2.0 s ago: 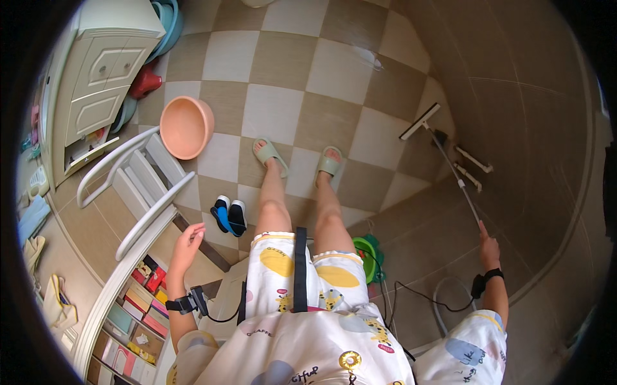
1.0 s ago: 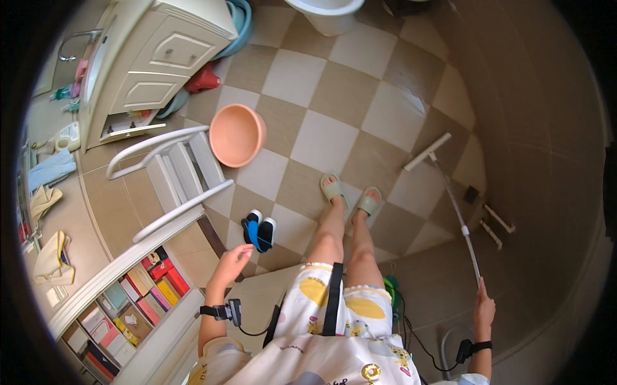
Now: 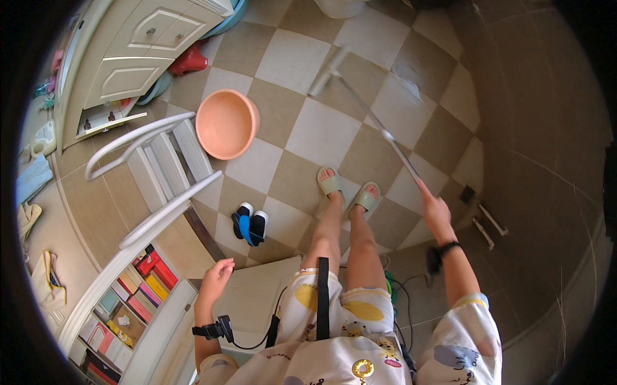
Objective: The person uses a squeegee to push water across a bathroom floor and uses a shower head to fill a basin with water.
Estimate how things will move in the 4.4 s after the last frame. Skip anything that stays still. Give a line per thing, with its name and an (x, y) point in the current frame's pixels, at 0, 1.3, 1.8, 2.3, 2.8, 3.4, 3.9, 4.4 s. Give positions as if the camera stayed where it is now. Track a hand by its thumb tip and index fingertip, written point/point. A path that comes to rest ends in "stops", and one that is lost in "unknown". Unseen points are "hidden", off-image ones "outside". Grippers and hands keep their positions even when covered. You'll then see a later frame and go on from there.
long-handled floor squeegee: (386, 134) (459, 204) (306, 79) (428, 174) (484, 242) (439, 89) (438, 101) (485, 244)
left hand: (231, 268)/(231, 261) (237, 257)/(239, 250) (226, 258)/(228, 251) (242, 265)/(244, 257) (267, 263)/(267, 254) (267, 261)/(268, 254) (273, 250)/(272, 242) (293, 230)/(292, 221)
right hand: (426, 198)/(421, 181) (479, 275)/(482, 260) (347, 118)/(337, 104) (457, 243)/(456, 226) (493, 298)/(497, 285) (467, 154)/(465, 137) (465, 164)/(463, 147) (491, 299)/(495, 286)

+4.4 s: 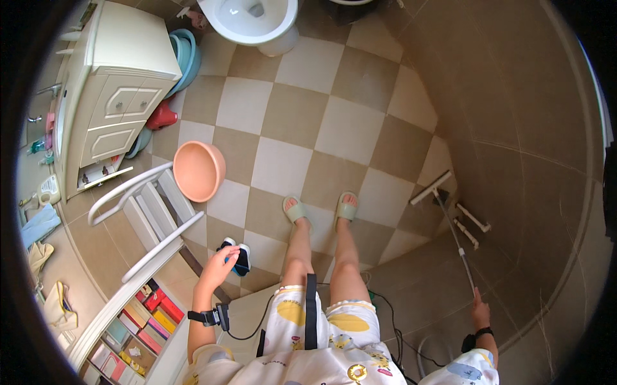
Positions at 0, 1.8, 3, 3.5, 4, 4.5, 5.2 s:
long-handled floor squeegee: (459, 245) (423, 185) (456, 251) (438, 276) (437, 270) (317, 172) (303, 153)
left hand: (236, 256)/(237, 249) (238, 260)/(240, 253) (231, 262)/(232, 253) (229, 265)/(231, 257) (228, 263)/(231, 256) (222, 276)/(223, 269) (218, 279)/(220, 273)
right hand: (475, 301)/(478, 288) (443, 253)/(445, 236) (470, 310)/(473, 296) (452, 327)/(453, 313) (448, 331)/(453, 318) (371, 228)/(366, 211) (356, 196)/(346, 181)

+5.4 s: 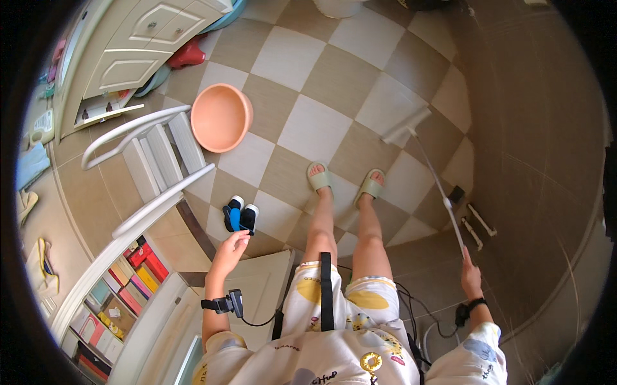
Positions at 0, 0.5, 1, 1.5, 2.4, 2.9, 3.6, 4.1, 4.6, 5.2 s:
long-handled floor squeegee: (444, 197) (475, 240) (383, 98) (448, 186) (439, 105) (448, 156) (482, 195) (475, 111) (469, 259) (453, 134)
left hand: (246, 240)/(247, 232) (254, 236)/(255, 228) (257, 235)/(257, 226) (270, 227)/(270, 218) (284, 223)/(284, 214) (280, 216)/(279, 208) (288, 215)/(288, 206) (282, 218)/(280, 210) (308, 215)/(306, 205) (295, 222)/(294, 211)
right hand: (465, 262)/(467, 247) (486, 294)/(489, 282) (420, 155)/(415, 138) (466, 251)/(468, 235) (462, 173)/(459, 156) (465, 221)/(466, 206) (485, 261)/(489, 248) (483, 165)/(483, 153) (465, 310)/(469, 301) (463, 195)/(463, 179)

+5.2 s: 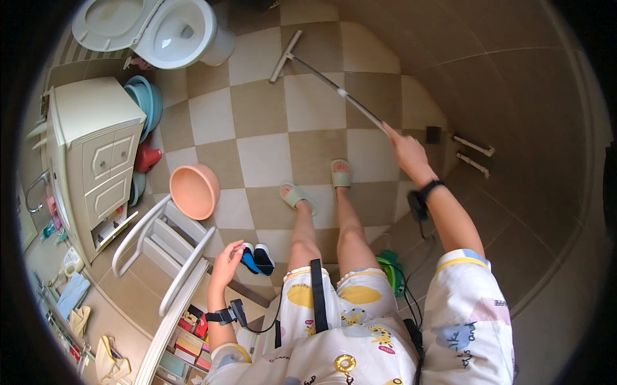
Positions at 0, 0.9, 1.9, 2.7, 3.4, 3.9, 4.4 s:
long-handled floor squeegee: (342, 92) (443, 184) (412, 189) (425, 204) (409, 213) (392, 212) (395, 206)
orange plastic basin: (195, 192) (195, 192) (192, 192) (205, 172) (263, 113) (329, 75) (363, 60)
left hand: (241, 250)/(241, 242) (227, 256)/(227, 249) (214, 208)/(218, 211) (228, 194)/(229, 194) (270, 149)/(260, 151) (314, 108)/(303, 101) (349, 91)/(342, 90)
right hand: (396, 141)/(386, 125) (477, 240)/(476, 225) (439, 276)/(445, 259) (438, 287)/(444, 273) (408, 289)/(416, 280) (382, 278)/(387, 273) unknown

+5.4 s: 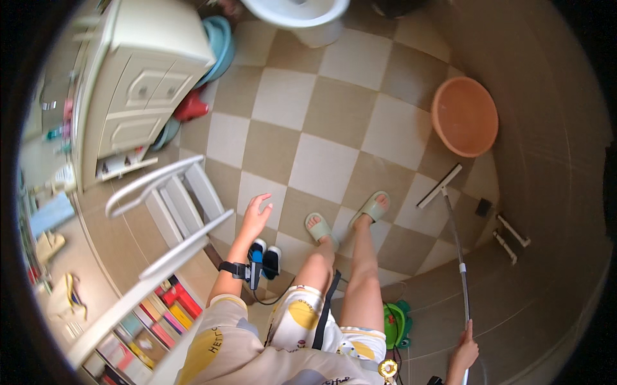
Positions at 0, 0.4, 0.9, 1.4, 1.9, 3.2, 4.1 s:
long-handled floor squeegee: (461, 260) (361, 224) (235, 208) (390, 249) (469, 276) (320, 197) (474, 267)
left hand: (270, 204)/(268, 194) (226, 257)/(226, 251) (224, 288)/(224, 282) (235, 279)/(235, 270) (246, 273)/(247, 263) (249, 256)/(250, 248) (254, 259)/(254, 250)
right hand: (465, 337)/(473, 321) (423, 286)/(417, 270) (278, 229)/(264, 214) (428, 307)/(426, 291) (484, 335)/(489, 321) (371, 245)/(365, 229) (494, 322)/(494, 315)

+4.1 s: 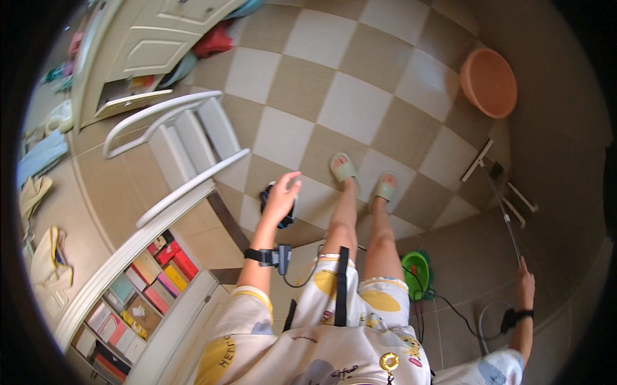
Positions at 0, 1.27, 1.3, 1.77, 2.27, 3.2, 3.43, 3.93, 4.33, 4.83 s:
long-handled floor squeegee: (504, 214) (462, 145) (474, 158) (506, 219) (404, 147) (446, 171) (506, 213) (494, 208) (319, 123) (360, 124)
left hand: (299, 183)/(297, 174) (281, 189)/(281, 182) (282, 189)/(282, 182) (296, 191)/(296, 183) (284, 195)/(283, 189) (268, 199)/(268, 194) (277, 198)/(278, 191) (277, 197)/(277, 190) (267, 201)/(268, 195) (268, 194)/(269, 188)
right hand: (524, 268)/(521, 263) (491, 214)/(492, 199) (499, 228)/(499, 213) (518, 274)/(521, 264) (462, 209)/(459, 192) (486, 240)/(484, 222) (521, 269)/(525, 255) (513, 277)/(516, 262) (387, 174)/(380, 155) (408, 180)/(403, 164)

